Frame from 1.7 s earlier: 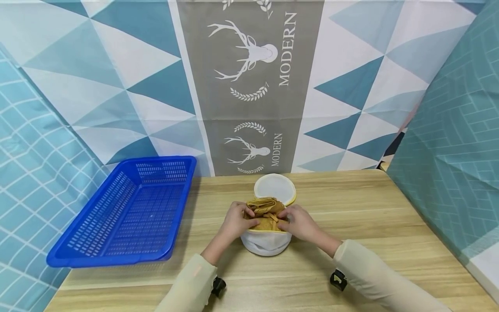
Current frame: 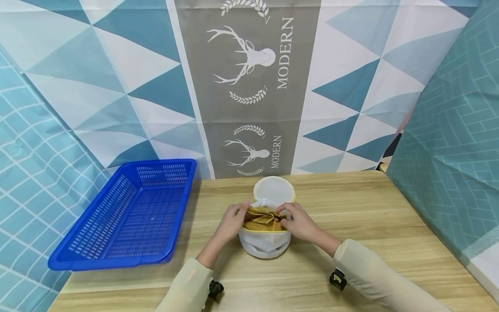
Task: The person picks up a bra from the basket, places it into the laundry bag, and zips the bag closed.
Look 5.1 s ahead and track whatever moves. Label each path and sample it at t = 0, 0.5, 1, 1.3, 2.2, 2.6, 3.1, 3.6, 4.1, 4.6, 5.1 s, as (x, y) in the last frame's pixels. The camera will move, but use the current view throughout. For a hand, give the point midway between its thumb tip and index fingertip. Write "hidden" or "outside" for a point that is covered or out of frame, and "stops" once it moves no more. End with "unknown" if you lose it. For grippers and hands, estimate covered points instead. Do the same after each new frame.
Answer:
mustard yellow bra: (264, 219) (261, 220) (263, 220) (261, 222) (266, 227) (267, 227) (269, 228) (269, 230) (264, 231) stops
left hand: (246, 207) (248, 217) (243, 210) (237, 213) (255, 219) (257, 221) (259, 226) (259, 228) (256, 222) (247, 222) (245, 225)
right hand: (275, 219) (269, 217) (265, 220) (265, 223) (265, 226) (275, 219) (278, 214) (273, 213) (261, 227) stops

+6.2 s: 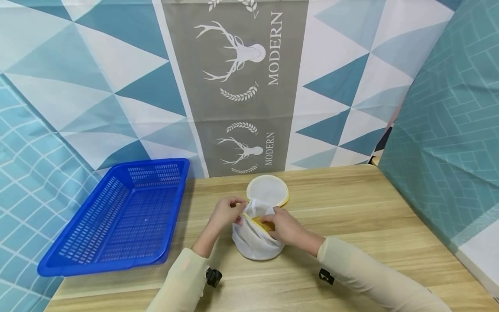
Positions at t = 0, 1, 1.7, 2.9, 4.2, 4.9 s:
left hand: (242, 206) (252, 227) (251, 222) (231, 192) (240, 193) (245, 196)
right hand: (260, 230) (269, 219) (269, 211) (286, 191) (288, 197) (286, 199)

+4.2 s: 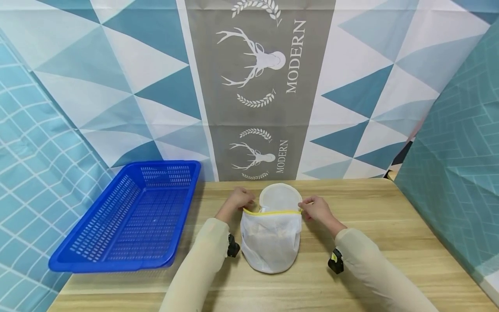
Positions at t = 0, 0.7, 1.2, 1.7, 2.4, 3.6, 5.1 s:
left hand: (250, 199) (255, 202) (254, 201) (255, 202) (252, 200) (247, 191) (243, 186)
right hand: (299, 206) (296, 208) (295, 206) (294, 204) (292, 198) (291, 191) (288, 185)

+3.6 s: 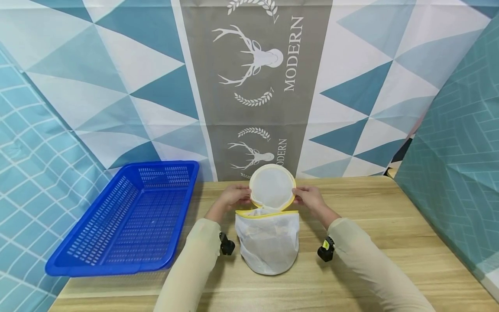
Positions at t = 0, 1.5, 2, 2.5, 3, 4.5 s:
left hand: (246, 191) (242, 186) (241, 188) (241, 191) (241, 192) (238, 199)
right hand: (290, 190) (288, 185) (288, 186) (288, 188) (289, 193) (288, 200)

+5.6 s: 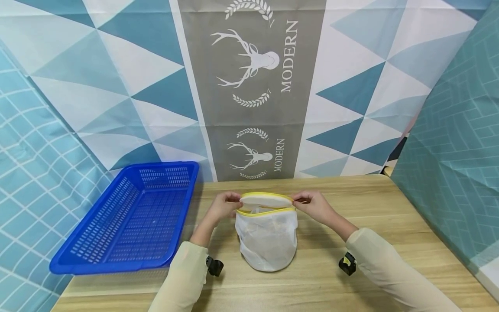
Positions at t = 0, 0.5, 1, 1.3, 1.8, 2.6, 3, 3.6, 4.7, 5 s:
left hand: (238, 204) (237, 203) (239, 197) (240, 200) (240, 202) (239, 201) (241, 201) (242, 196) (256, 198) (254, 205)
right hand: (288, 203) (287, 204) (288, 206) (289, 207) (286, 200) (274, 203) (269, 193) (264, 200) (261, 203) (260, 204)

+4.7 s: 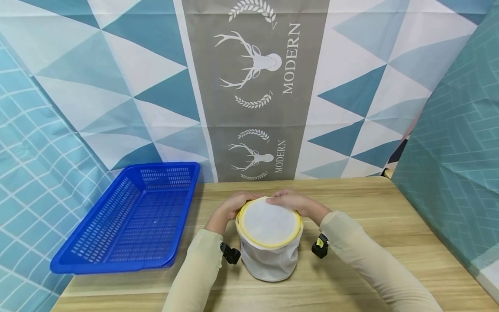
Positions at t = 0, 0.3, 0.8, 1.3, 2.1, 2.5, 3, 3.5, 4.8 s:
right hand: (262, 204) (261, 205) (258, 203) (259, 205) (259, 194) (257, 202) (257, 203) (257, 202) (257, 196)

